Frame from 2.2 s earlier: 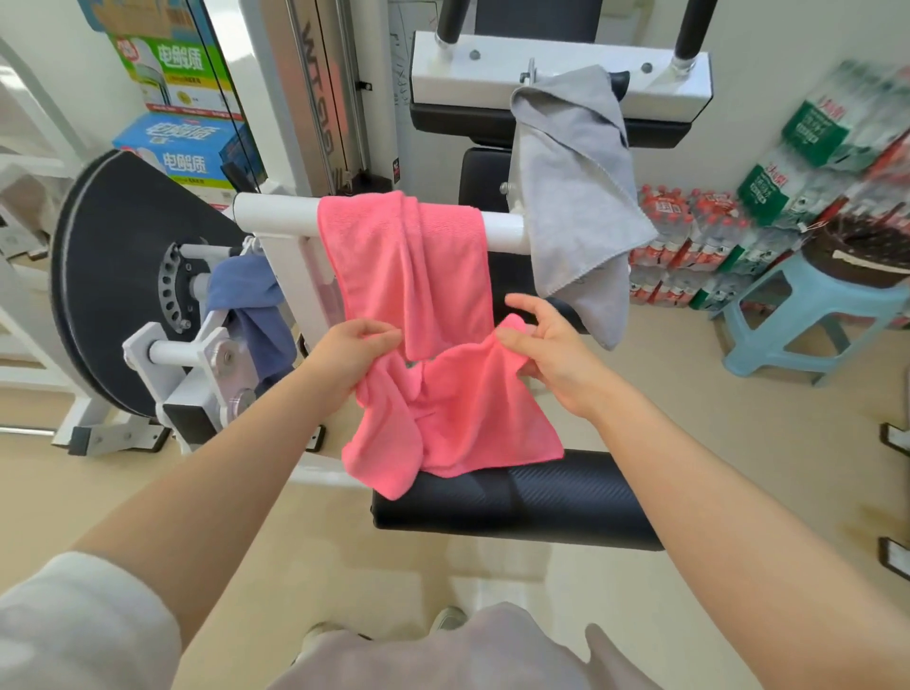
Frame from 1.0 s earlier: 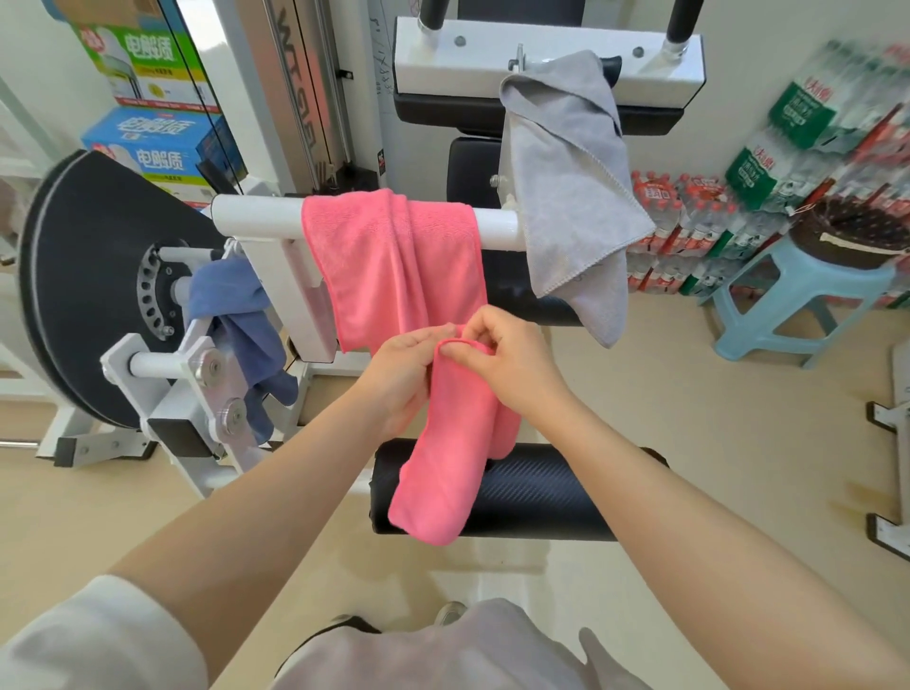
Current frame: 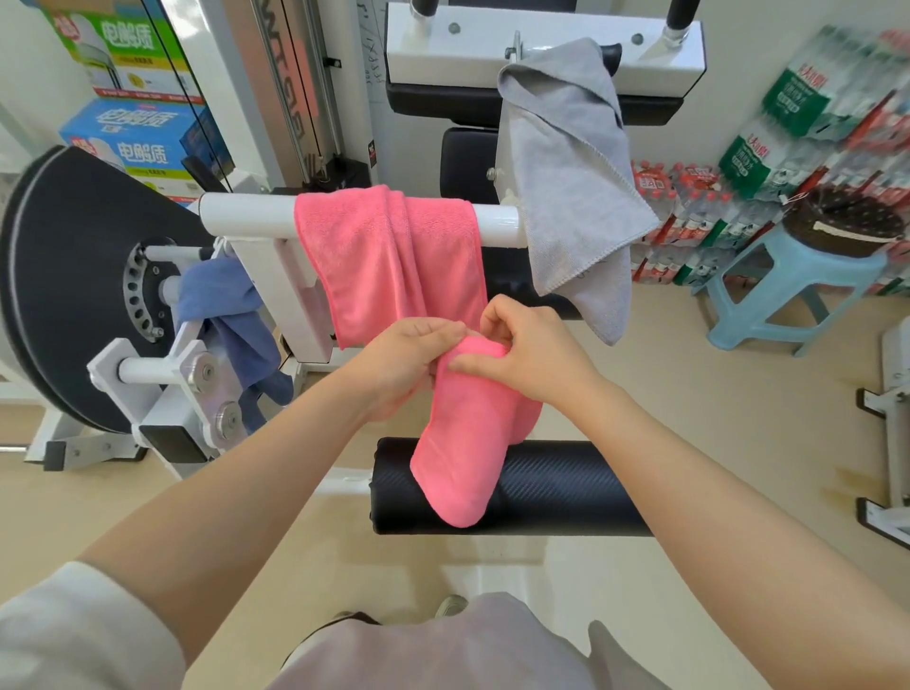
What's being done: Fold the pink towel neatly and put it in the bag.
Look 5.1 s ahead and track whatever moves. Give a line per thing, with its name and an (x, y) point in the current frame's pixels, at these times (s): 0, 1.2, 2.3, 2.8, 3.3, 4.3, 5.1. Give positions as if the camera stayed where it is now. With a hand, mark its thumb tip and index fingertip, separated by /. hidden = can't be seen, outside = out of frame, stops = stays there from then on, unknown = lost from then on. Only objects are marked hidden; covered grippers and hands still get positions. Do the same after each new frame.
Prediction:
small bright pink towel: (469, 424) (425, 388) (466, 399) (480, 373) (482, 476) (486, 477) (488, 485)
left hand: (464, 328)/(493, 344) (311, 322)/(333, 318) (357, 336)/(360, 359) (359, 318)/(370, 344) (369, 434)/(371, 456) (386, 430)/(399, 450) (408, 495)/(404, 494)
right hand: (446, 361)/(486, 341) (515, 400)/(537, 406) (574, 384)/(580, 390) (583, 333)/(578, 326) (594, 460)/(585, 470) (576, 443)/(579, 445) (415, 469)/(421, 459)

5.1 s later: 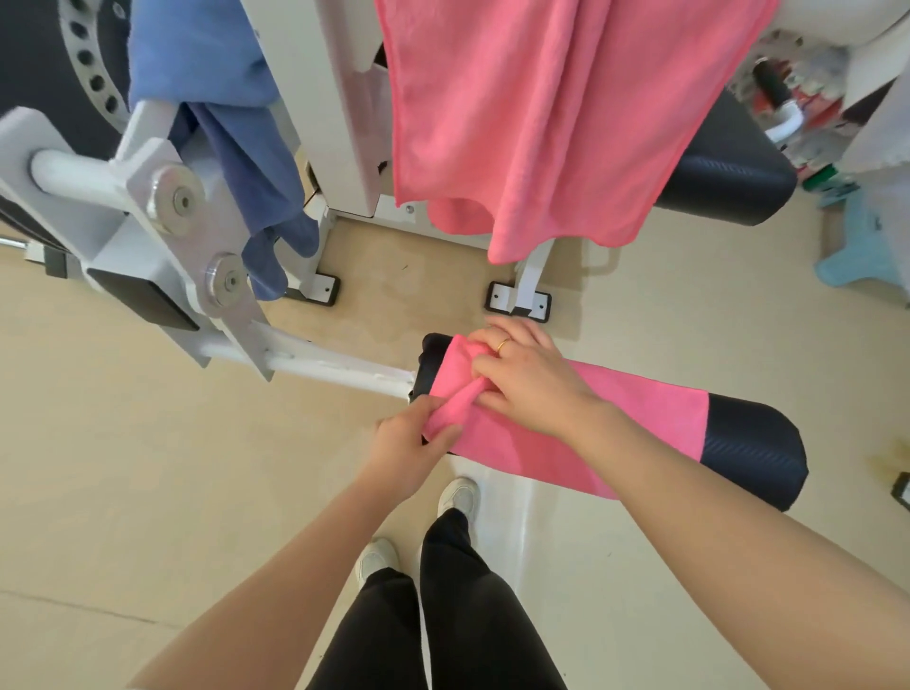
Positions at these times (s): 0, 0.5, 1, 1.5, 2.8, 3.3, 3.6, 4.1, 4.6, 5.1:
small bright pink towel: (569, 434) (548, 427) (588, 423) (601, 427) (582, 422) (572, 422) (584, 427) (590, 430) (572, 429) (569, 421)
left hand: (460, 424)/(452, 415) (444, 416)/(430, 437) (449, 415)/(425, 428) (521, 437)/(501, 372) (529, 468)/(492, 370) (528, 356)/(516, 317) (521, 371)/(507, 359) (538, 405)/(515, 406) (496, 362)/(494, 360) (527, 402)/(549, 374)
right hand: (474, 390)/(482, 378) (466, 340)/(453, 321) (488, 405)/(500, 345) (517, 434)/(530, 375) (716, 405)/(692, 407) (696, 416)/(700, 388) (699, 429)/(716, 424) (720, 424)/(729, 413) (716, 408)/(706, 413) (704, 407)/(719, 420)

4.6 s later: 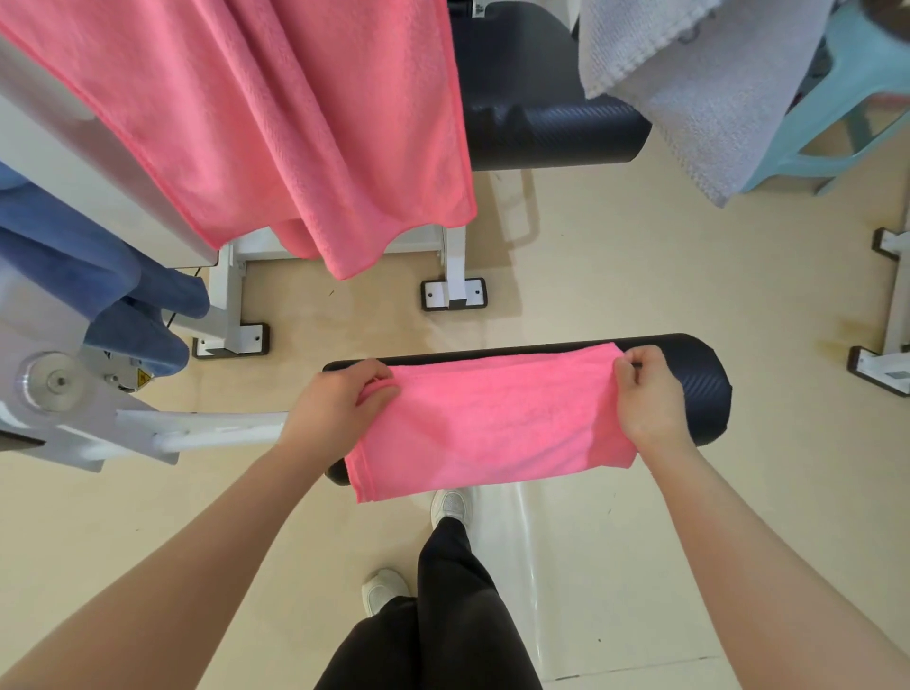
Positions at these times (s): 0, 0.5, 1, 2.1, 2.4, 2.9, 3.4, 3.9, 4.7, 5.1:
small bright pink towel: (491, 421) (489, 412) (513, 398) (473, 382) (438, 402) (445, 402) (437, 399) (449, 412) (419, 374) (409, 372)
left hand: (391, 378)/(391, 375) (436, 408)/(453, 371) (481, 433)/(491, 367) (373, 357)/(410, 379) (394, 388)/(390, 389) (427, 471)/(425, 386) (390, 511)/(423, 367) (401, 367)/(404, 368) (412, 402)/(427, 354) (373, 347)/(369, 326)
right hand: (625, 355)/(619, 362) (616, 357)/(637, 364) (597, 355)/(607, 355) (387, 377)/(394, 369) (466, 373)/(471, 333) (468, 407)/(482, 345) (478, 431)/(473, 388) (489, 370)/(504, 376) (410, 393)/(432, 338) (363, 418)/(390, 340)

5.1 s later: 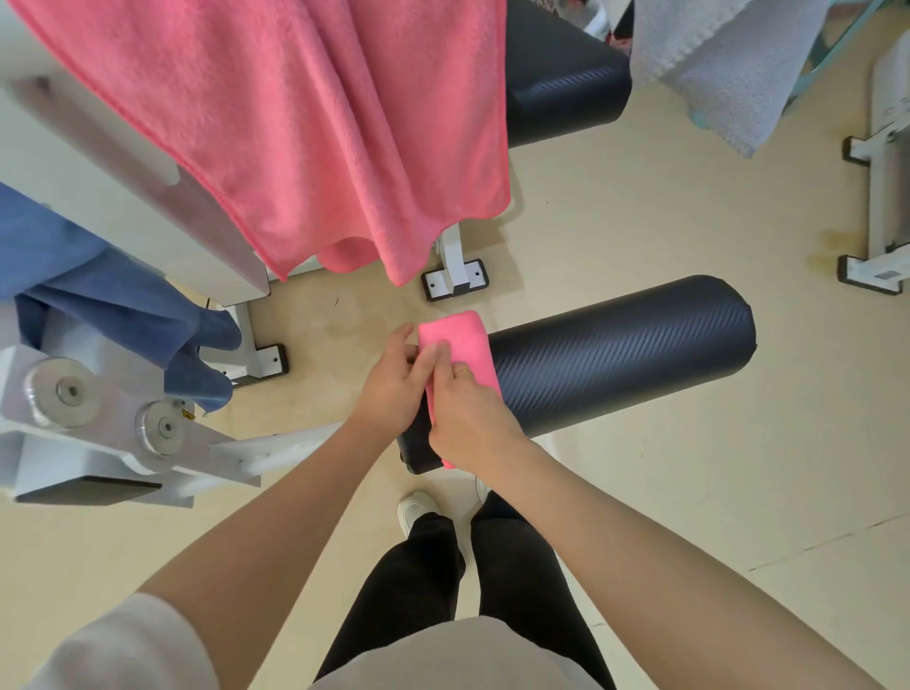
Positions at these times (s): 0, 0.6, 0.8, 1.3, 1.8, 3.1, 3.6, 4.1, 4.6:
small bright pink towel: (466, 359) (473, 392) (474, 401) (782, 329) outside outside outside outside outside
left hand: (430, 342)/(417, 324) (443, 361)/(453, 314) (440, 374)/(450, 325) (684, 332)/(674, 317) outside outside outside outside outside
right hand: (436, 407)/(444, 332) (460, 412)/(508, 386) (478, 434)/(503, 410) (749, 354)/(751, 327) outside outside outside outside outside

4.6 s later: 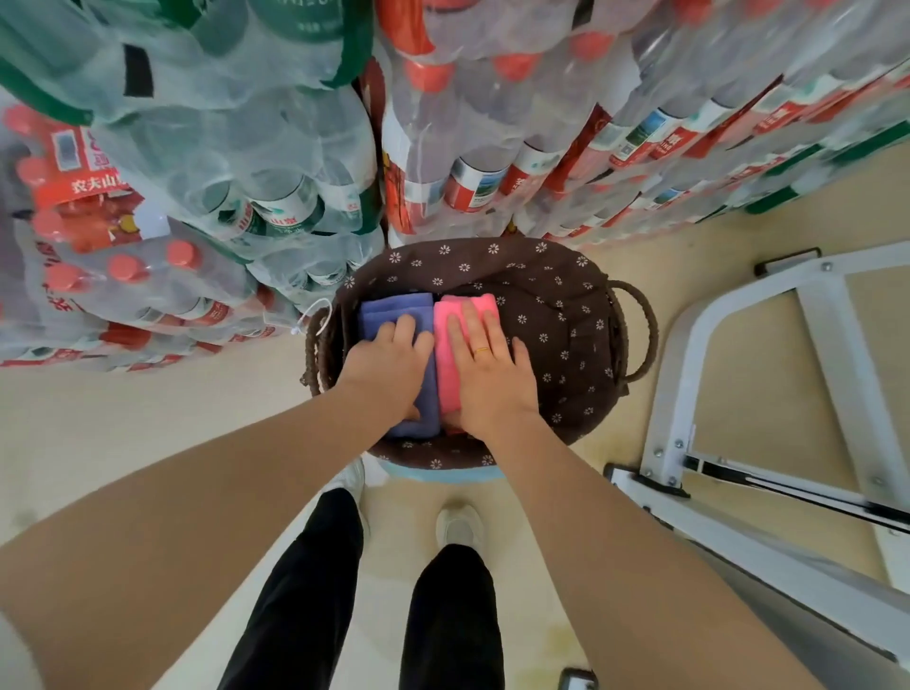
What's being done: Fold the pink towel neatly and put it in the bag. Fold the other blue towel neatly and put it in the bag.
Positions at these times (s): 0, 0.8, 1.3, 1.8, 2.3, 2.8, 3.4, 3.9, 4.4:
left hand: (416, 404)/(419, 332) outside unknown
right hand: (449, 396)/(452, 310) outside unknown

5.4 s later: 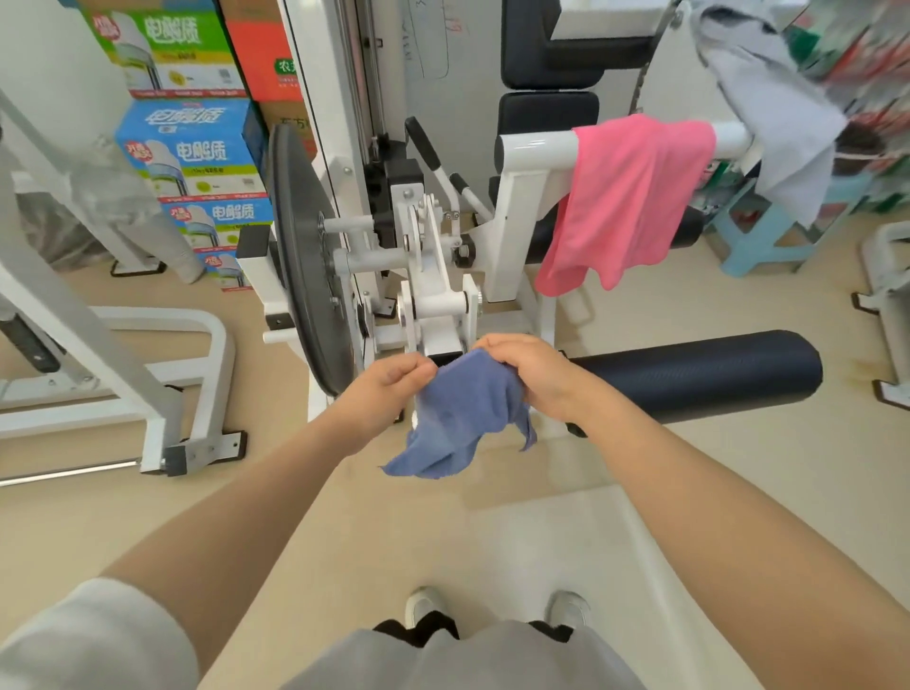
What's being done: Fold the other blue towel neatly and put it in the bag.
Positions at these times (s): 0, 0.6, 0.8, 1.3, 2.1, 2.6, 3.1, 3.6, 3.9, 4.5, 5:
blue towel: (464, 410) (554, 405) (585, 401) (645, 392) (660, 389) (683, 399) (674, 405) (698, 429) (682, 377) (655, 402) (687, 377)
left hand: (431, 366)/(433, 390) (540, 431)/(521, 439) (572, 399)/(552, 410) (703, 386)/(682, 382) (690, 331)/(697, 348) (735, 335)/(747, 332) (716, 336)/(732, 330) (751, 322)/(766, 349) (749, 311)/(766, 309) (649, 325)/(661, 324) (672, 331)/(674, 331)
right hand: (481, 353)/(477, 367) (650, 273)/(637, 299) (651, 282)/(644, 310) (693, 311)/(682, 324) (769, 334)/(756, 319) (757, 351)/(738, 316) (765, 354)/(777, 368) (758, 326)/(798, 348) (774, 317)/(811, 343) (799, 369)/(827, 380) (855, 329)/(846, 333)

